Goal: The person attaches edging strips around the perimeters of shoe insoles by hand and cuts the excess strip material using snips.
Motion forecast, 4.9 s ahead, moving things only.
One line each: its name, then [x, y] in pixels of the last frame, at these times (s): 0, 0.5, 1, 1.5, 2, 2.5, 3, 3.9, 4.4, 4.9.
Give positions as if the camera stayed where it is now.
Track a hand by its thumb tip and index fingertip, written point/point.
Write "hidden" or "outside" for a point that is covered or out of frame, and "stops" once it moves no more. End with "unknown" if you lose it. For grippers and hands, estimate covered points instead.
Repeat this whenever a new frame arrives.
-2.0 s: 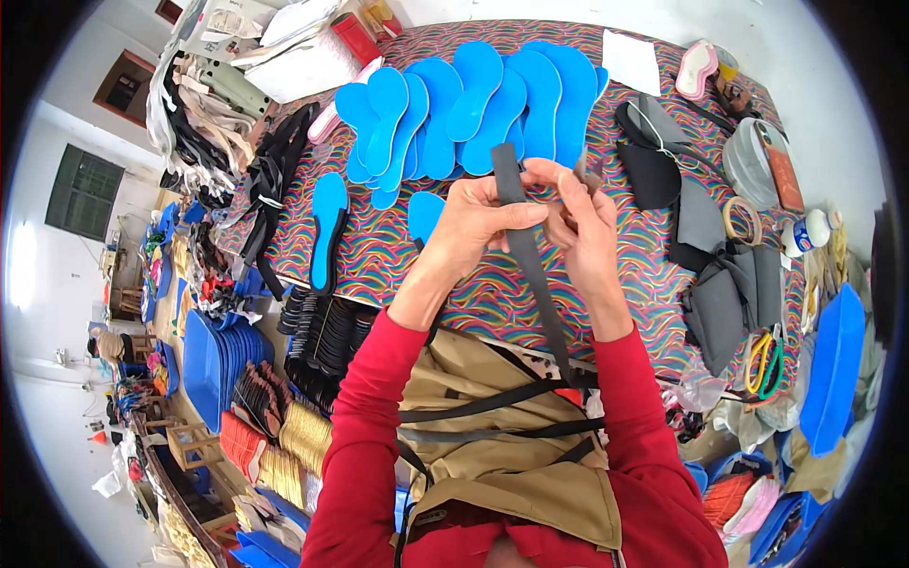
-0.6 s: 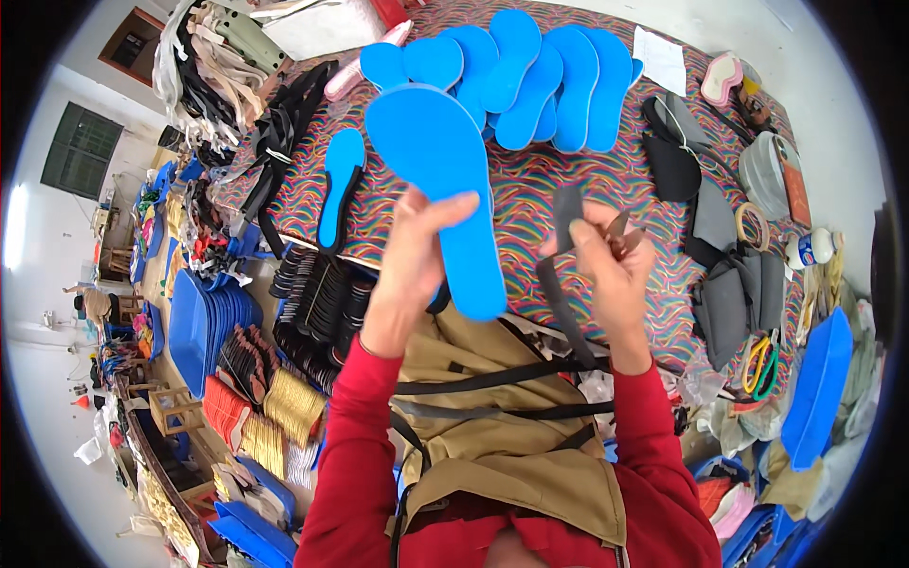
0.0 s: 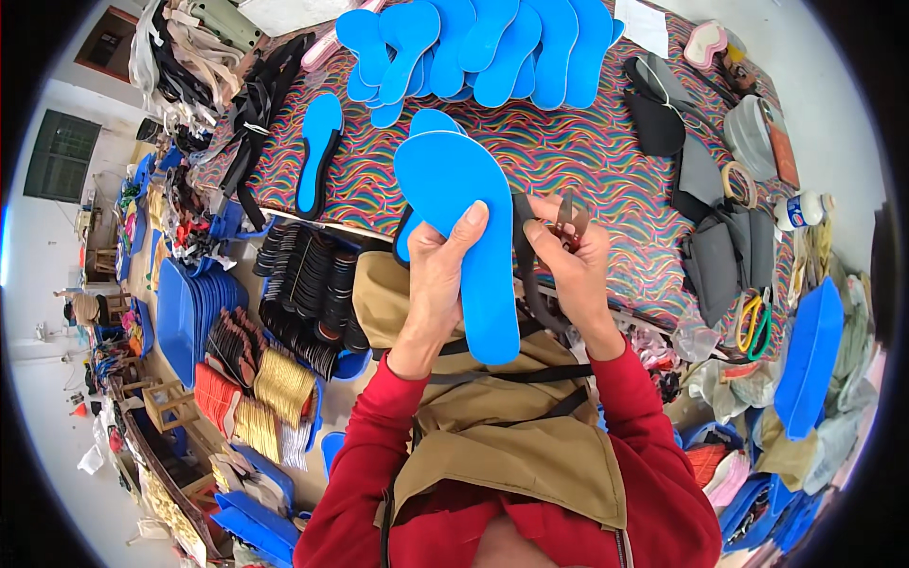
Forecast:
blue shoe insole: [472, 234] [475, 237] [475, 238] [494, 234] [477, 223] [489, 196] [477, 197] [465, 184] [440, 212] [529, 236]
black edging strip: [528, 277] [524, 249] [522, 248] [534, 276] [521, 258] [542, 238] [537, 304] [518, 258] [532, 268] [597, 233]
metal thread snips: [571, 223] [578, 225] [574, 235] [582, 213] [544, 296] [568, 261] hidden hidden [562, 318] [642, 243]
left hand: [477, 205]/[486, 202] [483, 211]/[493, 213] [483, 213]/[493, 211] [513, 219]/[514, 214] [493, 195]/[498, 189] [509, 205]/[527, 199] [501, 210]/[526, 230] [518, 209]/[522, 200] [443, 184]/[473, 191] [511, 319]/[515, 270]
right hand: [531, 227]/[521, 200] [531, 225]/[528, 207] [526, 232]/[524, 218] [539, 223]/[533, 223] [521, 288]/[520, 270] [530, 247]/[529, 240] [552, 272]/[551, 265] [544, 292]/[537, 257] [531, 306]/[535, 286] [605, 253]/[600, 250]

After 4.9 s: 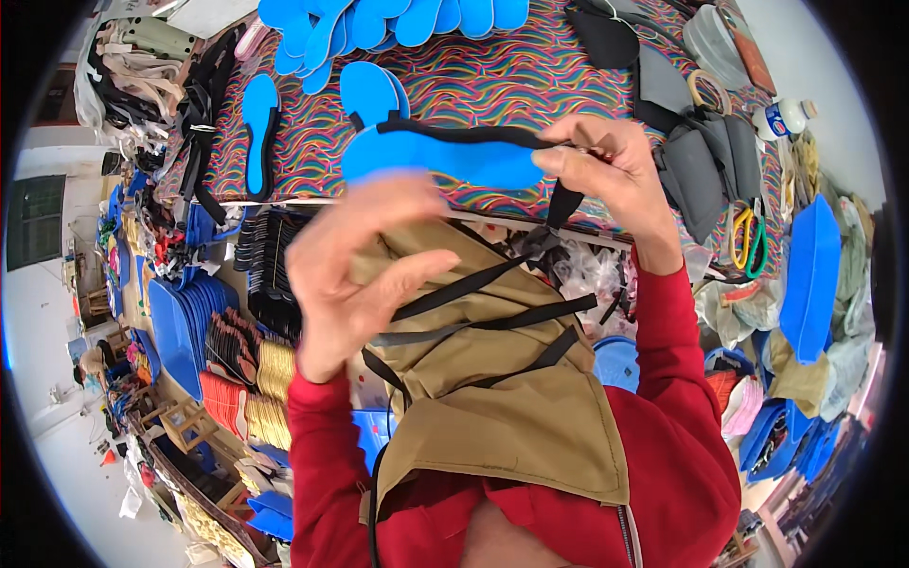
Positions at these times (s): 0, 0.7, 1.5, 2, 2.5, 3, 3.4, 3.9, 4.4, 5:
blue shoe insole: [447, 156] [286, 191] [408, 231] [410, 243] [422, 249] [425, 220] [389, 197] [386, 197] [415, 216] [423, 217]
black edging strip: [533, 142] [398, 133] [470, 190] [375, 146] [360, 128] [354, 100] [294, 88] [291, 92] [356, 96] [342, 119]
metal thread snips: [589, 145] [581, 238] [587, 124] [517, 216] [503, 224] [497, 200] [524, 186] [516, 207] [550, 148] [474, 185]
left hand: [448, 254]/[437, 197] [328, 171]/[314, 179] [419, 266]/[416, 249] [413, 179]/[423, 138] [384, 158]/[416, 156] [445, 184]/[451, 157] [395, 159]/[416, 149] [370, 146]/[394, 142] [399, 147]/[421, 158] [391, 159]/[412, 164]
right hand: [545, 161]/[543, 162] [571, 253]/[572, 256] [521, 169]/[522, 150] [465, 226]/[466, 222] [457, 235]/[458, 232] [459, 208]/[453, 201] [495, 220]/[456, 187] [474, 226]/[465, 182] [522, 160]/[516, 162] [495, 193]/[476, 195]

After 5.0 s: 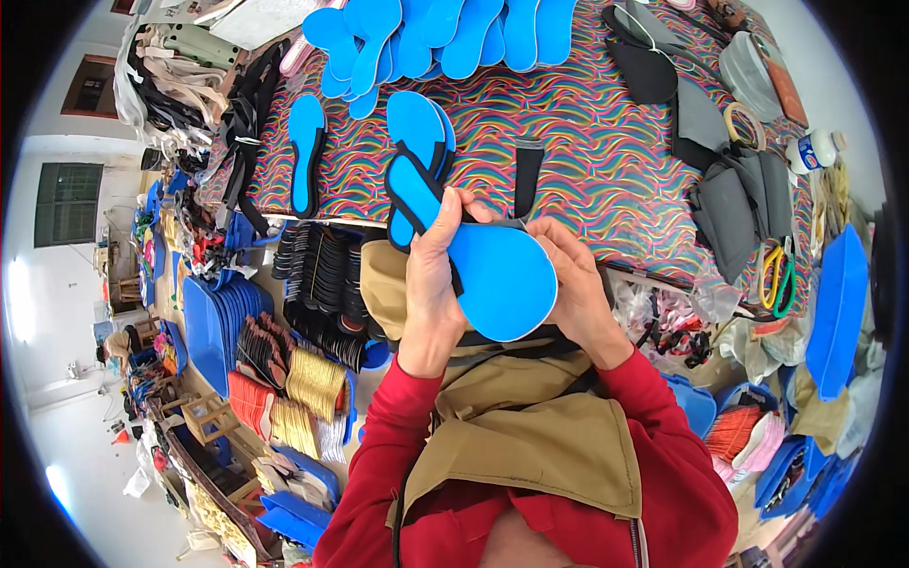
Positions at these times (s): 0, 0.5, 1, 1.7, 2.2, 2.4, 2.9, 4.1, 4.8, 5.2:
blue shoe insole: [473, 253] [473, 258] [474, 256] [488, 247] [507, 262] [506, 261] [518, 264] [468, 253] [414, 157] [417, 147]
black edging strip: [399, 152] [407, 157] [400, 151] [433, 125] [483, 146] [487, 149] [516, 142] [433, 152] [441, 166] [437, 161]
metal thread snips: [523, 224] [524, 232] [523, 230] [543, 234] [554, 189] [554, 180] [567, 152] [540, 271] [564, 214] [574, 203]
left hand: [445, 195]/[465, 201] [448, 200]/[465, 204] [454, 200]/[467, 203] [486, 206]/[506, 223] [542, 264]/[536, 243] [539, 262]/[536, 242] [482, 212]/[545, 233] [476, 211]/[472, 200] [424, 185]/[396, 162] [436, 187]/[398, 151]
right hand: [542, 234]/[523, 234] [540, 239]/[522, 243] [541, 242]/[528, 248] [519, 261]/[549, 269] [514, 195]/[520, 219] [515, 185]/[532, 217] [538, 152]/[543, 171] [503, 271]/[539, 283] [558, 213]/[562, 191] [577, 207]/[573, 193]

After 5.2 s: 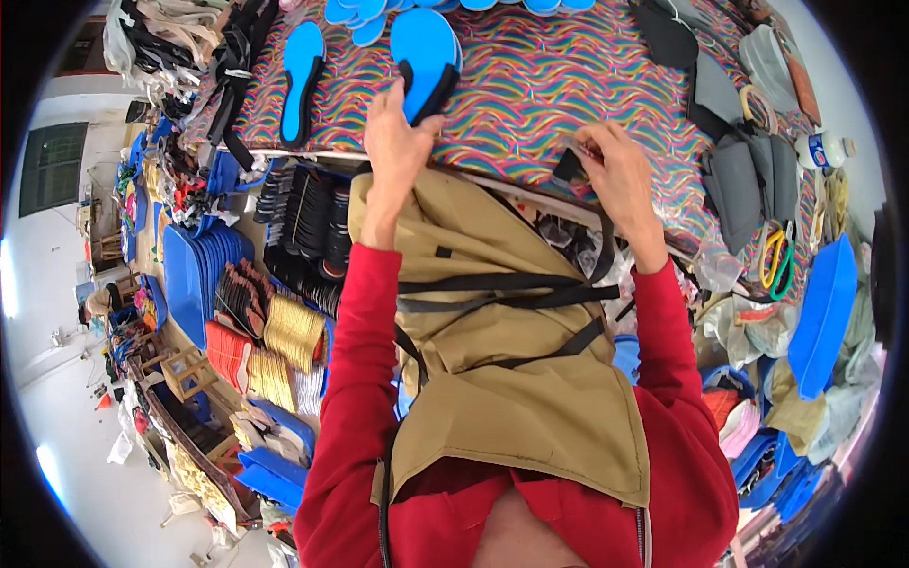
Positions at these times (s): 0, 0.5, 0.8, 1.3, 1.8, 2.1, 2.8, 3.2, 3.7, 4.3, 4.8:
black edging strip: [440, 97] [398, 159] stops
black edging strip: [490, 291] [412, 306] [384, 309] [348, 335] [377, 293] [314, 296] [307, 279] [293, 275] [326, 315] [347, 260] [484, 96]
metal thread snips: [585, 151] [438, 289] [438, 262] [567, 305] [631, 290] [419, 174] [430, 210] [462, 188] [577, 280] [546, 197] [576, 100]
left hand: [439, 120]/[402, 80] [327, 199]/[322, 185] [353, 287]/[373, 285] [283, 268]/[289, 247] [293, 195]/[276, 172] [377, 224]/[310, 173] [322, 263]/[272, 245] [282, 289]/[287, 258] [267, 262]/[267, 241] [365, 178]/[393, 162] [493, 154]/[504, 146]
right hand: [588, 155]/[585, 139] [448, 286]/[444, 271] [431, 283]/[437, 273] [544, 328]/[548, 318] [626, 298]/[631, 287] [395, 206]/[398, 198] [404, 237]/[417, 234] [440, 211]/[447, 206] [565, 297]/[565, 285] [511, 203]/[508, 188] [525, 105]/[535, 128]

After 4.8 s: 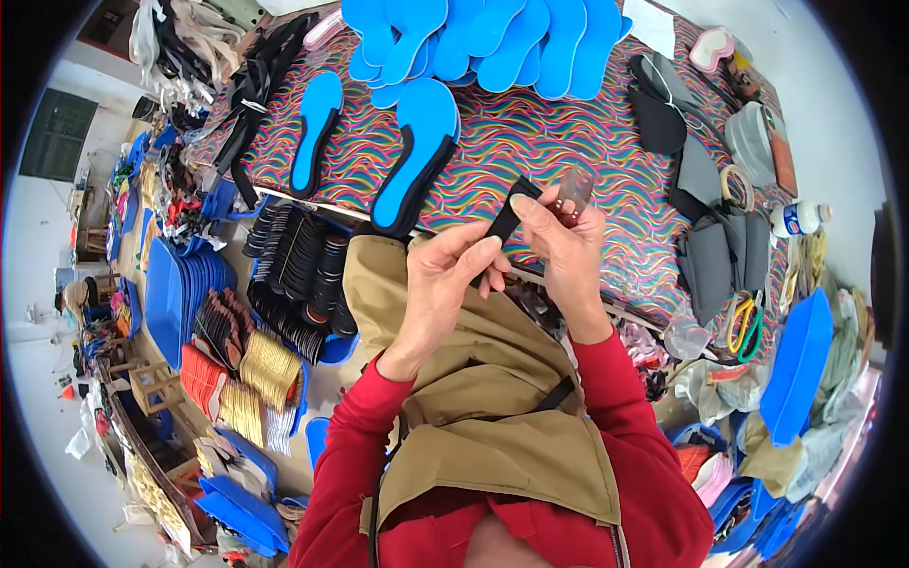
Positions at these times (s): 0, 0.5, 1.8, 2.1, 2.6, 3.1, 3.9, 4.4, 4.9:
blue shoe insole: [491, 24] [491, 24] [491, 24] [493, 7] [507, 12] [462, 14] [466, 244] [473, 240] [465, 224]
black edging strip: [507, 220] [539, 210] [561, 211] [532, 197] [531, 183] [557, 185] [516, 260] [519, 256] [509, 249]
metal thread snips: [571, 197] [563, 223] [605, 177] [534, 123] [575, 115] [619, 109] [565, 221] [576, 206] [539, 233]
left hand: [493, 241]/[502, 232] [519, 227]/[520, 220] [508, 24]/[480, 8] [497, 40]/[473, 21] [528, 39]/[516, 30] [486, 33]/[481, 18] [479, 212]/[484, 211] [491, 220]/[491, 220] [489, 198]/[493, 190]
right hand: [526, 200]/[532, 221] [575, 233]/[557, 235] [577, 173]/[573, 166] [519, 123]/[519, 102] [533, 83]/[534, 65] [597, 104]/[585, 97] [525, 222]/[522, 214] [538, 221]/[530, 227] [516, 252]/[505, 218]

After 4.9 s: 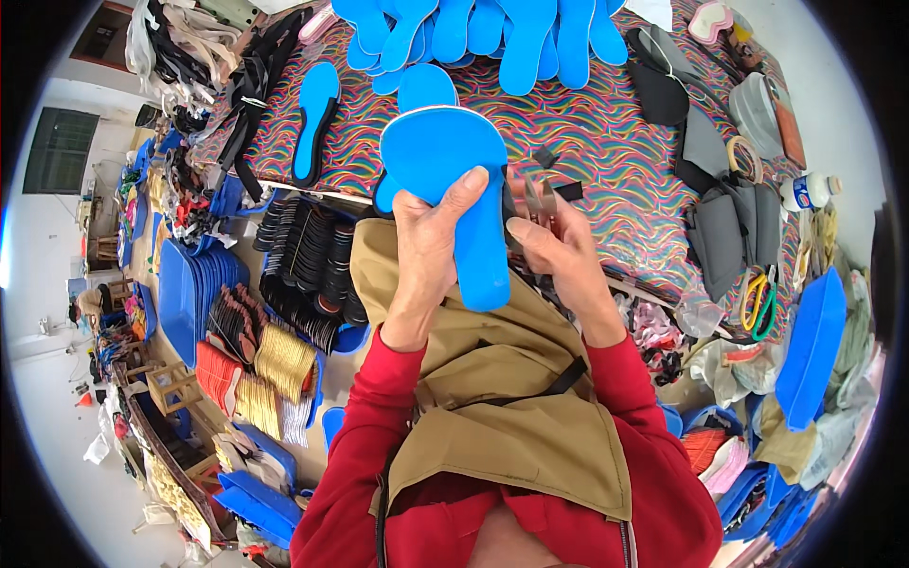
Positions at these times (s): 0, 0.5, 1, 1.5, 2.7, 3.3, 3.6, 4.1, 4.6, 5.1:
blue shoe insole: [463, 196] [466, 191] [458, 174] [497, 215] [417, 194] [493, 267] [480, 268] [478, 284] [498, 272] [504, 275]
black edging strip: [510, 220] [515, 210] [511, 196] [550, 298] [511, 232] [500, 251] [500, 262] [522, 246] [453, 163] [455, 150]
metal thread snips: [540, 203] [545, 239] [560, 229] [576, 217] [557, 280] [568, 264] [564, 241] [643, 234] [576, 238] [555, 271]
left hand: [485, 167]/[490, 160] [471, 159]/[479, 155] [485, 171]/[514, 171] [550, 250]/[549, 241] [413, 161]/[451, 167] [494, 296]/[502, 253] [470, 290]/[488, 263] [508, 304]/[517, 279] [496, 205]/[514, 184] [478, 186]/[501, 161]
right hand: [517, 222]/[505, 190] [515, 245]/[510, 238] [522, 238]/[523, 230] [535, 225]/[551, 226] [523, 267]/[525, 249] [537, 267]/[529, 252] [543, 274]/[524, 270] [585, 250]/[599, 243] [529, 253]/[524, 242] [519, 277]/[527, 277]

